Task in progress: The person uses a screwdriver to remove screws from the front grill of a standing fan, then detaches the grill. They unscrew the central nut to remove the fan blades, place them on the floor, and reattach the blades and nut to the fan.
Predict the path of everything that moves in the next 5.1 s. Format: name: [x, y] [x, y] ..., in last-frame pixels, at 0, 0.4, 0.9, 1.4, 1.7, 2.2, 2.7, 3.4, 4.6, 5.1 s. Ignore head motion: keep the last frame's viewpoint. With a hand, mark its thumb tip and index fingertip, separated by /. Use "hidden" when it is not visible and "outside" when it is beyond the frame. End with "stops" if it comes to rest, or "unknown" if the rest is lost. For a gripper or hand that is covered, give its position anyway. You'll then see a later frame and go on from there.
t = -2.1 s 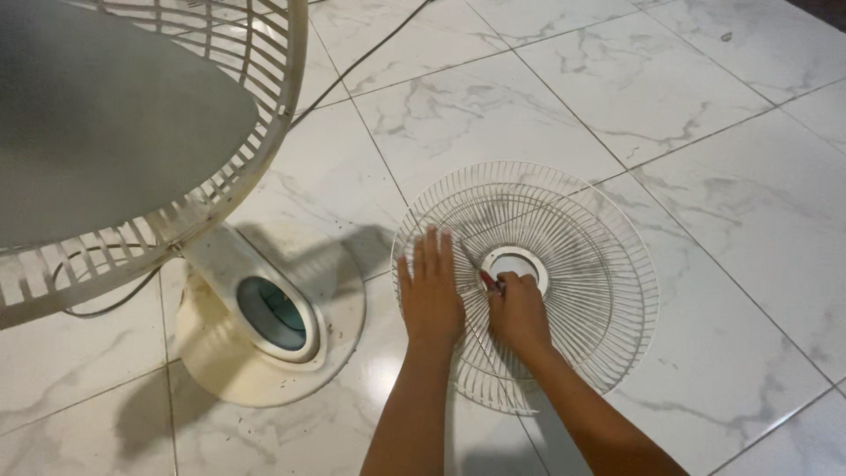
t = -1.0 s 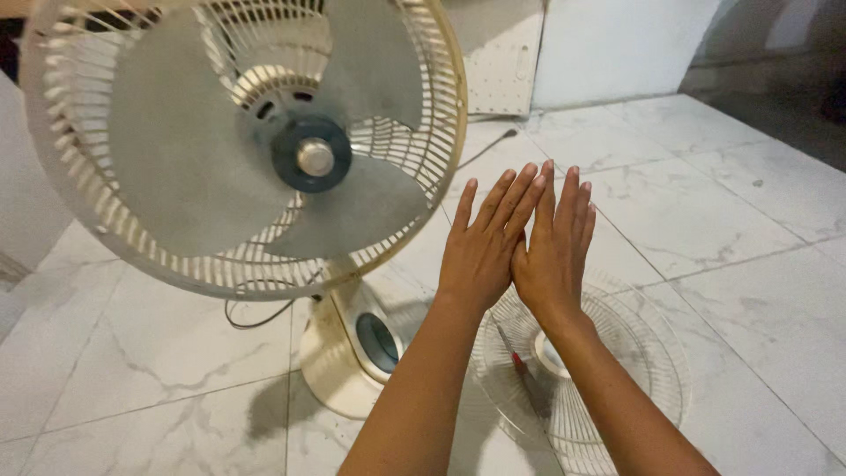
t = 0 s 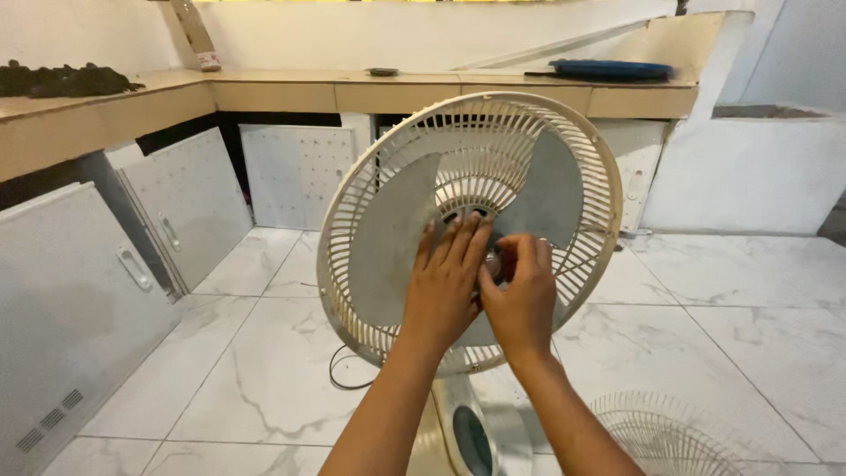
grey three-blade fan propeller: [486, 254] [478, 258] [469, 250] [496, 248] [503, 248] [512, 246] [513, 247] [504, 249] [500, 249] [498, 252]
round white blade nut: [493, 263] [482, 266] [453, 268] [492, 268] [494, 271] [503, 265] [504, 266] [497, 264] [494, 265] [492, 268]
left hand: [490, 275]/[486, 215] [482, 290]/[492, 229] [462, 293]/[463, 233] [494, 280]/[486, 227] [483, 281]/[487, 227] [493, 273]/[498, 227] [484, 280]/[495, 223] [478, 294]/[490, 225] [473, 294]/[488, 223] [471, 294]/[487, 225]
right hand: [481, 265]/[500, 245] [479, 287]/[495, 261] [446, 290]/[462, 262] [480, 286]/[489, 260] [485, 285]/[490, 266] [491, 274]/[502, 266] [494, 273]/[507, 277] [509, 285]/[501, 282] [514, 291]/[504, 280] [504, 296]/[497, 279]

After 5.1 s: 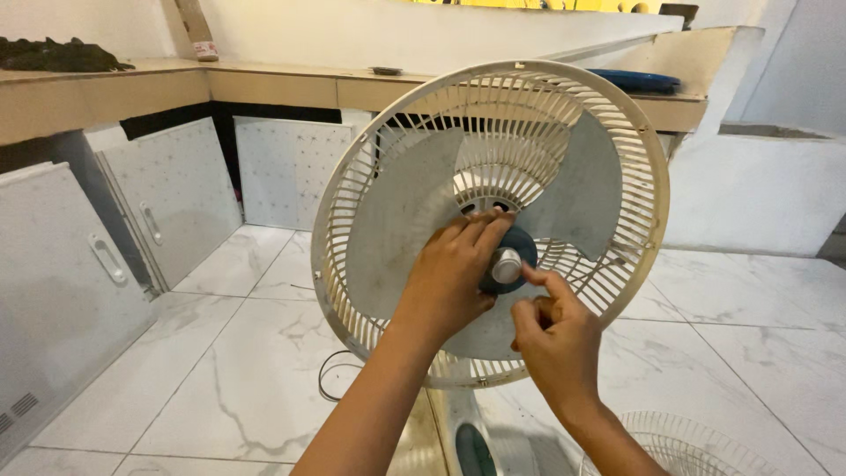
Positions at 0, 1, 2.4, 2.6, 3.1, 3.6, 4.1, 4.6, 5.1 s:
round white blade nut: [506, 267] [518, 267] [522, 260] [577, 244] [538, 283] [549, 287] [538, 287] [522, 283] hidden
left hand: [487, 294]/[509, 214] [494, 287]/[502, 209] [480, 300]/[474, 211] [490, 306]/[466, 213] [497, 388]/[447, 270] [481, 269]/[446, 232] [486, 205]/[460, 102] [477, 268]/[479, 183] [491, 265]/[463, 218]
right hand: [525, 297]/[516, 278] [510, 269]/[529, 258] [525, 265]/[540, 247] [573, 244]/[586, 236] [545, 284]/[546, 223] [553, 281]/[546, 238] [535, 255]/[530, 229] [487, 275]/[516, 211] [502, 259]/[527, 224]

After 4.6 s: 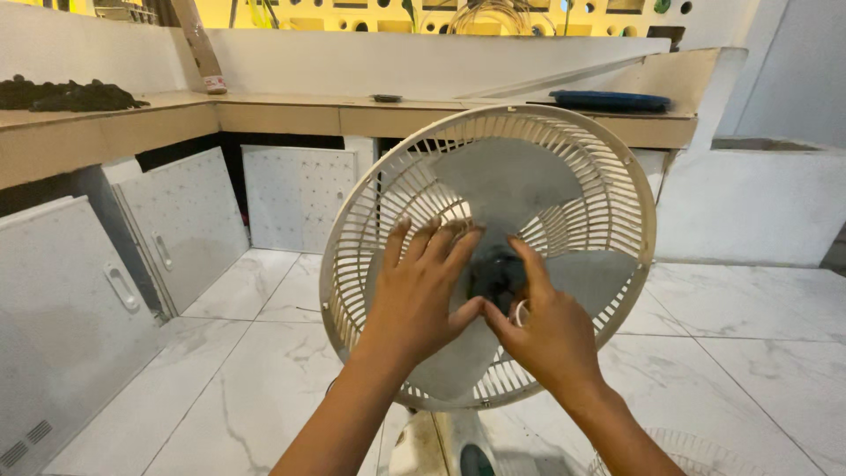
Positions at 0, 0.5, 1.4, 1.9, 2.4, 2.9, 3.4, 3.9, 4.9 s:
grey three-blade fan propeller: [496, 275] [503, 277] [498, 276] [484, 279] [464, 287] [479, 286] [483, 288] [500, 290] [505, 287]
round white blade nut: [522, 313] hidden hidden hidden hidden hidden hidden [539, 307] [543, 314]
left hand: [478, 301]/[478, 222] [492, 296]/[463, 250] [504, 295]/[472, 263] [498, 301]/[477, 274] [458, 301]/[442, 244] [484, 301]/[465, 273] [480, 300]/[452, 261] [497, 304]/[473, 253] [504, 299]/[491, 247]
right hand: [489, 306]/[514, 245] [502, 291]/[525, 256] [513, 294]/[522, 257] [499, 297]/[503, 257] [475, 308]/[504, 284] [497, 298]/[512, 269] [498, 307]/[522, 278] [511, 308]/[528, 283] [513, 298]/[535, 294]

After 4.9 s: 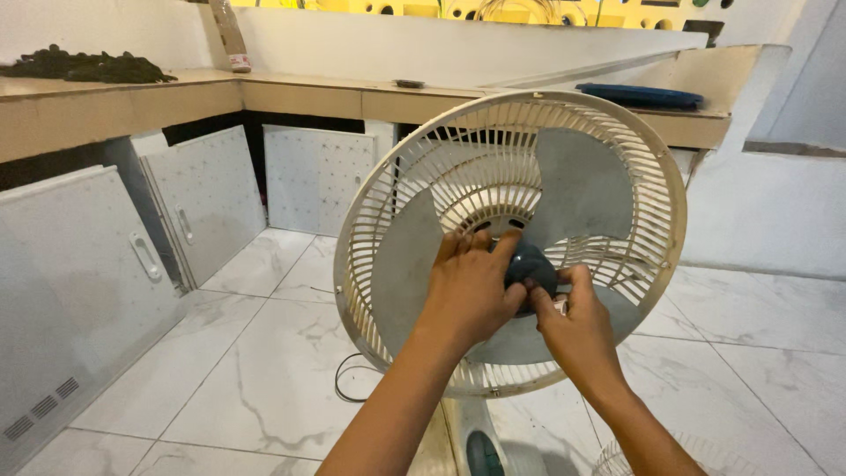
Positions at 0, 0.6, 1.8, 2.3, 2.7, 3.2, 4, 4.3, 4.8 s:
grey three-blade fan propeller: [524, 275] [524, 285] [564, 259] [789, 373] outside outside outside outside outside
round white blade nut: [560, 304] [567, 313] [635, 307] outside hidden hidden hidden hidden outside
white wire front grill: [694, 457] [694, 457] [694, 457] [694, 457] [694, 457] [694, 457] outside outside outside
left hand: [523, 287]/[513, 233] [519, 298]/[501, 238] [552, 279]/[546, 201] [778, 417]/[786, 352] outside outside outside outside outside
right hand: [531, 287]/[554, 284] [536, 291]/[558, 283] [590, 273]/[620, 262] [826, 406]/outside outside outside outside outside outside

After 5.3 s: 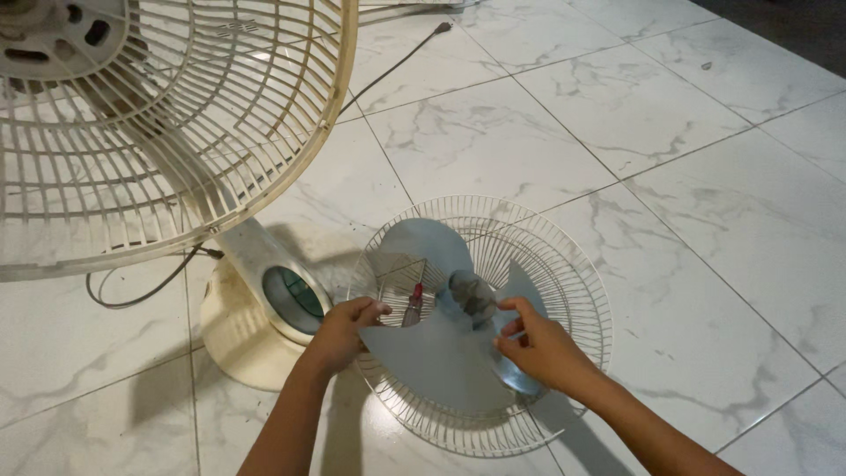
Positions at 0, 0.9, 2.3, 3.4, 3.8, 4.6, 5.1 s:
grey three-blade fan propeller: [465, 304] [479, 266] hidden outside outside outside outside
round white blade nut: [510, 383] [496, 394] [496, 394] hidden hidden hidden hidden
cream standing fan with rear guard: [139, 132] [139, 132] [139, 132] outside [42, 16] outside outside
left hand: [381, 304]/[395, 314] [413, 241]/[463, 261] unknown
right hand: [499, 348]/[501, 310] [486, 295]/[506, 267] unknown

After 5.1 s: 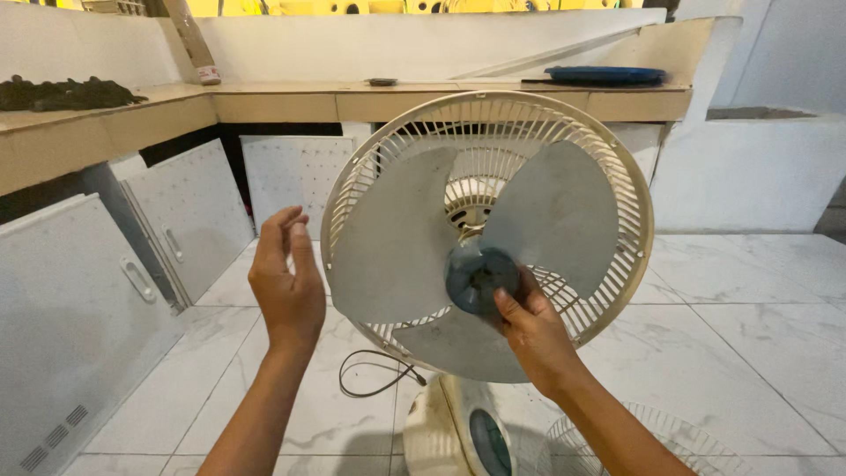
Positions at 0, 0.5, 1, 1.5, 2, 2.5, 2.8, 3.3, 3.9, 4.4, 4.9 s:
grey three-blade fan propeller: [481, 279] [480, 273] [482, 279] [492, 272] [500, 277] [506, 272] [504, 269] [511, 264] [497, 256] stops
left hand: [306, 226]/[304, 209] [467, 297]/[467, 234] [471, 296]/[469, 234] [473, 270]/[477, 232] [479, 261]/[477, 237] [487, 258]/[486, 234] [483, 263]/[485, 233] [490, 263]/[493, 226] [476, 254]/[482, 223] [485, 268]/[477, 223] [495, 269]/[473, 220]
right hand: [501, 286]/[494, 263] [497, 283]/[493, 263] [498, 287]/[499, 273] [511, 280]/[502, 273] [525, 283]/[517, 280] [529, 276]/[520, 276] [521, 276]/[518, 268] [525, 273]/[521, 264] [509, 265]/[509, 255] [510, 264]/[511, 253] [525, 285]/[523, 260]

